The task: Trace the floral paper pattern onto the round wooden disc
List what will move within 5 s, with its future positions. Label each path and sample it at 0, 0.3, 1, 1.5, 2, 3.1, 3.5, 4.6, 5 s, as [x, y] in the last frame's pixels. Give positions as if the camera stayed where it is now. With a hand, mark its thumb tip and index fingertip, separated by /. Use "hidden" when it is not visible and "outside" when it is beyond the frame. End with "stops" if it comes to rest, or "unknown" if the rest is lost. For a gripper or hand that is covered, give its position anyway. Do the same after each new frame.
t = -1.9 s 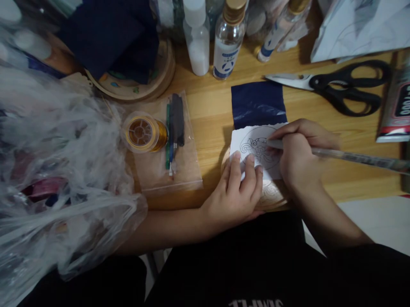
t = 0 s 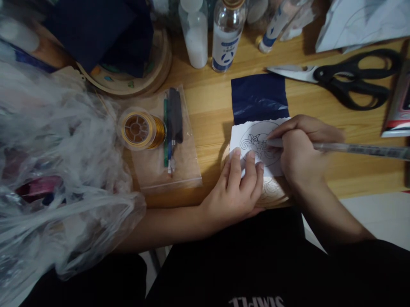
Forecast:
long grey patterned pen: [338, 148] [338, 148] [348, 153] [354, 155] [378, 144] [355, 161] [353, 157] [357, 156] [356, 156]
right hand: [283, 135]/[269, 141] [285, 135]/[269, 141] [292, 135]/[278, 135] [296, 133]/[285, 129] [330, 123]/[321, 123] [287, 131]/[275, 135] [286, 131]/[271, 134] [293, 132]/[276, 134] [293, 132]/[277, 134]

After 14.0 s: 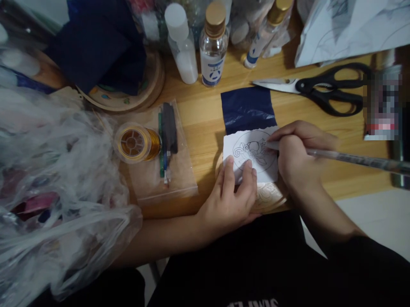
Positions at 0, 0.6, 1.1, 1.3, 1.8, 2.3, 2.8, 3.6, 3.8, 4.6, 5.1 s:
long grey patterned pen: [337, 155] [336, 154] [336, 154] [335, 154] [334, 155] [335, 155] [352, 153] [350, 173] [347, 173] [341, 169] [341, 169]
right hand: [285, 140]/[266, 142] [289, 141]/[271, 143] [288, 142]/[270, 144] [288, 141]/[270, 143] [288, 142]/[271, 144] [290, 143]/[273, 147] [309, 133]/[299, 135] [284, 146]/[272, 148] [283, 145]/[272, 148] [286, 146]/[272, 148] [286, 148]/[271, 150]

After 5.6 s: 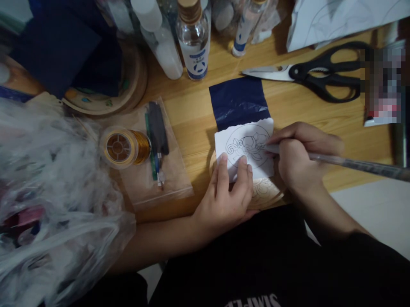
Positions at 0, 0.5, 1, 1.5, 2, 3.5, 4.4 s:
long grey patterned pen: [336, 160] [335, 160] [333, 161] [329, 160] [328, 159] [328, 159] [369, 153]
right hand: [282, 140]/[265, 145] [281, 142]/[264, 145] [281, 143]/[265, 146] [279, 143]/[262, 147] [279, 144]/[263, 147] [281, 144]/[264, 147] [293, 119]/[279, 129]

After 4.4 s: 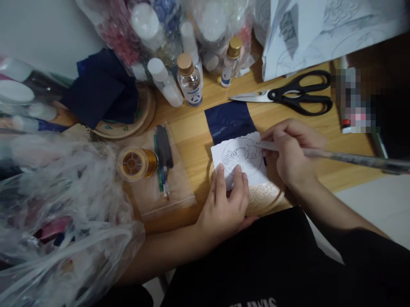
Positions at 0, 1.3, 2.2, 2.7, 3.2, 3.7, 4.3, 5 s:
long grey patterned pen: [333, 156] [316, 153] [317, 154] [317, 155] [317, 155] [318, 155] [318, 154] [315, 153]
right hand: [273, 132]/[263, 141] [261, 142]/[253, 148] [264, 141]/[253, 144] [267, 141]/[254, 143] [264, 141]/[254, 144] [270, 140]/[256, 142] [269, 141]/[255, 145] [268, 142]/[255, 145]

